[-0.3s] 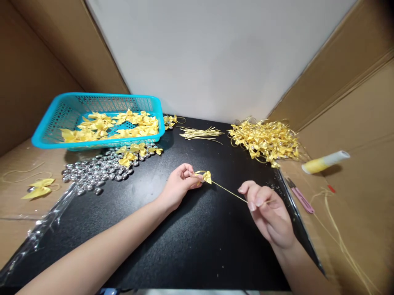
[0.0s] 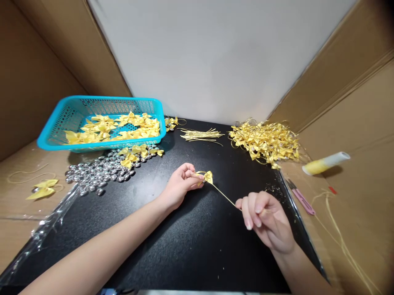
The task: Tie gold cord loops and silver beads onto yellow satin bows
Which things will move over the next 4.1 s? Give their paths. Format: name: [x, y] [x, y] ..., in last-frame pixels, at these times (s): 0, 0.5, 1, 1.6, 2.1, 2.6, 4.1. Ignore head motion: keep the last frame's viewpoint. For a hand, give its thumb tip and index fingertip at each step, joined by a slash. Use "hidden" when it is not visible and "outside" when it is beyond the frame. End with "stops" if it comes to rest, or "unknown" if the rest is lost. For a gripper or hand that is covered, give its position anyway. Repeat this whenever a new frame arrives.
yellow satin bow with cord loop and bead: [207, 177] [202, 173] [204, 172] [193, 181] [201, 214] [203, 195] [208, 182]
needle with gold thread: [226, 197] [221, 198] [206, 210] [208, 194] [211, 190] [212, 177] [211, 190]
left hand: [205, 178]/[193, 172] [201, 171]/[189, 167] [203, 172]/[189, 168] [192, 179]/[182, 170] [198, 213]/[196, 192] [202, 194]/[191, 183] [205, 183]/[193, 181]
right hand: [261, 211]/[257, 217] [255, 222]/[254, 227] [228, 243]/[220, 235] [218, 204]/[217, 202] [221, 176]/[218, 176] [229, 161]/[231, 161] [214, 192]/[213, 195]

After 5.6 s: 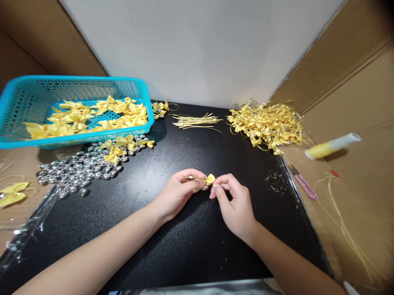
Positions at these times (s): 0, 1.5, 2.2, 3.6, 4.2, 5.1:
left hand: [208, 184]/[204, 181] [209, 185]/[197, 183] stops

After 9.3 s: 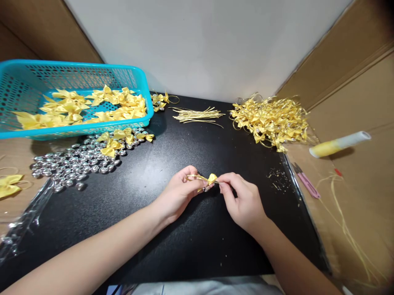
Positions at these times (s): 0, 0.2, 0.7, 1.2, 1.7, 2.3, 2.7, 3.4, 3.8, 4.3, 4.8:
right hand: [224, 182]/[216, 186] [223, 182]/[216, 186] [220, 184]/[215, 187] [220, 183]/[215, 187] [219, 182]/[215, 187] [221, 184]/[215, 188] [218, 183]/[214, 188] [215, 181]/[213, 186] [221, 184]/[215, 188] [217, 185]/[213, 188] [220, 182]/[214, 186]

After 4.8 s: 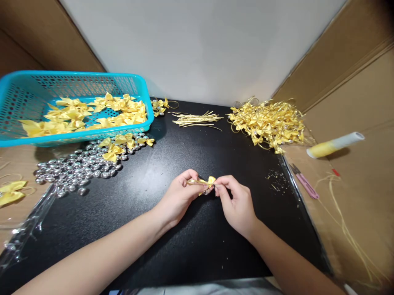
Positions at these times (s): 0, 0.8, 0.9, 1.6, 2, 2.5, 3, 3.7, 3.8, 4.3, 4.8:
yellow satin bow with cord loop and bead: [210, 183] [210, 183] [210, 183] [210, 180] [211, 183] [208, 183] [199, 167] [199, 164] [198, 165] [200, 167] [200, 168]
needle with gold thread: hidden hidden hidden hidden hidden hidden [228, 172] [230, 168] [230, 171] [243, 167] [245, 164]
left hand: [210, 186]/[196, 183] [212, 189]/[197, 184] [212, 189]/[196, 184] [209, 183]/[193, 181] [210, 186]/[194, 184] [207, 188]/[193, 190] [199, 171]/[183, 170] [197, 166]/[181, 164] [197, 165]/[180, 164] [199, 167]/[182, 164] [200, 169]/[182, 166]
right hand: [220, 185]/[214, 189] [218, 186]/[213, 190] [217, 186]/[213, 191] [219, 181]/[219, 178] [217, 182]/[221, 182] [216, 184]/[210, 185] [263, 176]/[262, 181] [268, 177]/[275, 175] [270, 179]/[278, 178] [294, 174]/[308, 170] [301, 165]/[317, 164]

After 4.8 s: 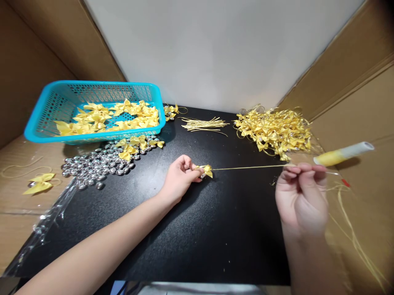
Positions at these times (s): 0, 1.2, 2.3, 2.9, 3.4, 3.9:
yellow satin bow with cord loop and bead: [206, 170] [217, 178] [217, 180] stops
left hand: [206, 171]/[189, 168] [217, 185]/[212, 176] [212, 178]/[206, 174] [213, 184]/[208, 183] [218, 185]/[207, 180] [215, 181]/[215, 181]
right hand: [304, 170]/[319, 170] [224, 187]/[220, 183] [225, 182]/[224, 179] stops

